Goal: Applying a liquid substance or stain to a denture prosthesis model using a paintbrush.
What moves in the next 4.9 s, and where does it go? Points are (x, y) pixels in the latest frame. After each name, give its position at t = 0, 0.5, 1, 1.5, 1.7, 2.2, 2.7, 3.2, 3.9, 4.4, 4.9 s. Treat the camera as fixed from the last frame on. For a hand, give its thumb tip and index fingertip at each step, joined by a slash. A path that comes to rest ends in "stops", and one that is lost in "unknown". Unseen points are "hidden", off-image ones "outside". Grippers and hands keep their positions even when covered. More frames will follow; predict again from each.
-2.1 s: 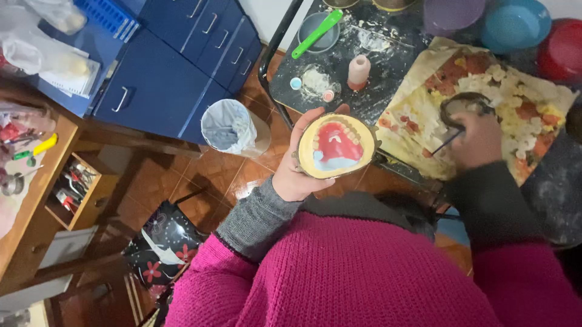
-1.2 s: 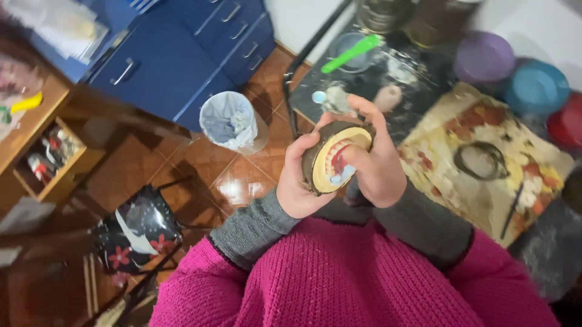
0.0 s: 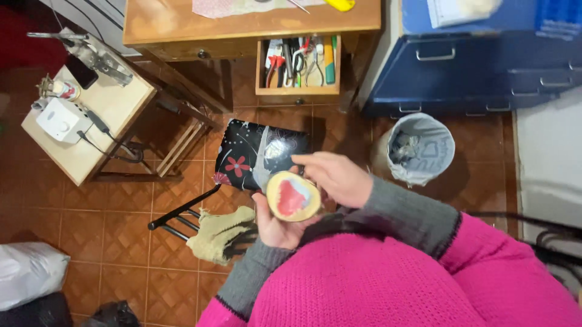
denture model in metal flask: (293, 196) (276, 94) (303, 43) (397, 50) (427, 56) (479, 76) (497, 78) (480, 88) (479, 86) (526, 64) (488, 87)
left hand: (251, 193)/(294, 171) (237, 94)/(275, 72) (266, 31)/(306, 29) (378, 32)/(401, 36) (413, 40)/(430, 42) (468, 61)/(479, 65) (489, 60)/(496, 69) (471, 66)/(476, 77) (463, 61)/(483, 75) (523, 52)/(520, 44) (476, 54)/(490, 75)
right hand: (311, 171)/(297, 159) (332, 5)/outside (366, 31)/(367, 26) (431, 74)/(434, 81) (455, 83)/(460, 90) (516, 95)/(523, 106) (520, 103)/(520, 118) (513, 105)/(507, 122) (549, 101)/(526, 127) (549, 95)/(534, 112) (542, 101)/(555, 112)

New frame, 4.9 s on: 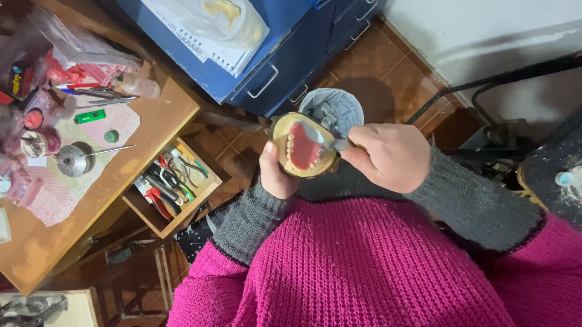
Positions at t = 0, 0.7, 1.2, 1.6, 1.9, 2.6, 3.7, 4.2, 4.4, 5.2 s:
denture model in metal flask: (304, 145) (309, 151) (312, 153) (314, 154) (315, 156) (317, 153) (325, 165) (320, 159) (318, 162) (312, 156)
left hand: (267, 142)/(300, 122) (273, 141)/(313, 130) (278, 142)/(314, 134) (281, 139)/(319, 138) (281, 137)/(321, 135) (284, 145)/(322, 139) (314, 188)/(326, 131) (317, 180)/(317, 127) (307, 177)/(316, 130) (268, 138)/(322, 123)
right hand: (345, 152)/(362, 147) (342, 154)/(359, 151) (341, 155)/(359, 151) (344, 157)/(360, 150) (347, 153)/(365, 144) (344, 150)/(361, 146) (348, 166)/(358, 155) (341, 156)/(353, 146) (338, 155)/(352, 148) (365, 137)/(371, 132)

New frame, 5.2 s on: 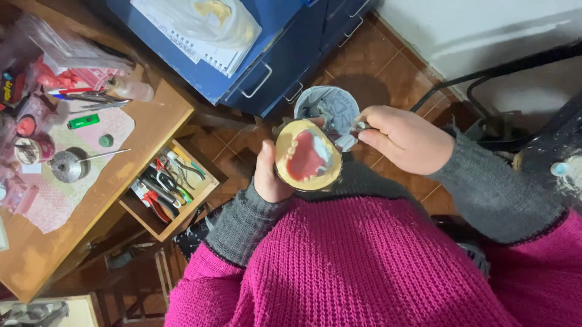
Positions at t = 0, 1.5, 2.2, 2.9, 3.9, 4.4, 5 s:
denture model in metal flask: (307, 155) (321, 162) (321, 149) (326, 146) (339, 132) (334, 152) (300, 186)
left hand: (263, 139)/(317, 122) (292, 128)/(332, 137) (294, 121)/(331, 131) (300, 118)/(331, 123) (311, 127)/(331, 99) (298, 135)/(337, 123) (270, 187)/(292, 148)
right hand: (360, 135)/(366, 129) (351, 188)/(374, 143) (349, 176)/(370, 156) (353, 180)/(373, 144) (361, 156)/(382, 93) (371, 127)/(375, 81) (339, 111)/(335, 105)

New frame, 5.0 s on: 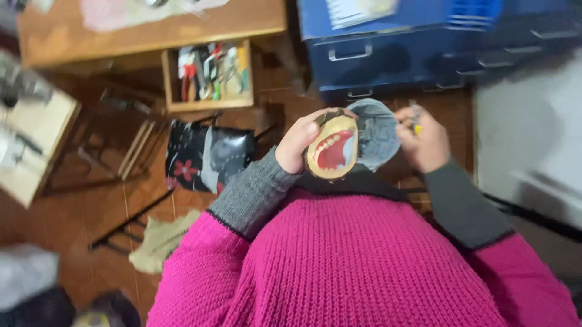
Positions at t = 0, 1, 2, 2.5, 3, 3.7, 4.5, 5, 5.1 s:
denture model in metal flask: (332, 146) (126, 89) (101, 53) (140, 19) (117, 55) (103, 28) (115, 19) stops
wooden tool drawer: (209, 74) (209, 74) (223, 66) (234, 59) (234, 59) (234, 59) (234, 59) hidden hidden
left hand: (315, 124)/(350, 114) (84, 77)/(138, 78) (48, 48)/(90, 31) (114, 21)/outside (116, 79)/(114, 40) (107, 52)/(96, 5) (122, 40)/outside stops
right hand: (399, 125)/(400, 118) (251, 68)/(255, 40) (234, 105)/(236, 84) (155, 66)/(173, 41) (123, 65)/(137, 41) (172, 16)/(171, 15) outside outside outside

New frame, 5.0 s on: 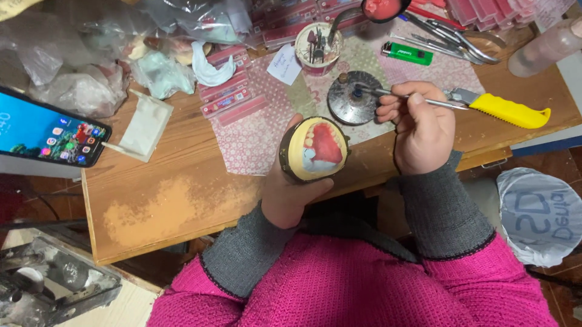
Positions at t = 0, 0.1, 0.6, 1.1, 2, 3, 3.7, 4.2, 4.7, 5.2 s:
left hand: (331, 184)/(299, 119) (332, 184)/(300, 119) (331, 185)/(300, 118) (333, 188)/(302, 119) (333, 188)/(309, 125) (337, 190)/(309, 120) (336, 190)/(308, 125) stops

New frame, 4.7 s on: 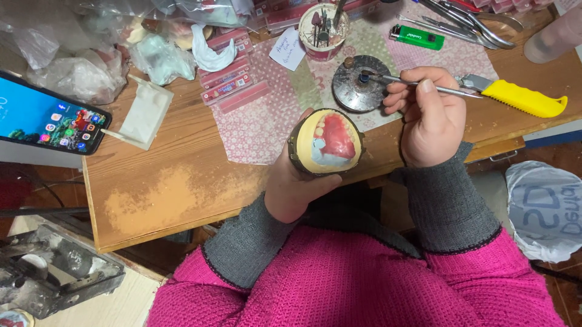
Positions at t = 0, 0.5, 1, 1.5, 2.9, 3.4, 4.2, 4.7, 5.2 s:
metal wax carving tool: (423, 85) (422, 86) (422, 86) (422, 85) (390, 154) (394, 154) (409, 159) (385, 167) (386, 166)
right hand: (428, 81)/(410, 76) (427, 82)/(410, 76) (427, 82)/(411, 76) (427, 82)/(411, 76) (371, 152)/(370, 152) (373, 152)/(368, 154) (394, 155)/(386, 148) (365, 159)/(365, 159) (368, 159)/(366, 159)

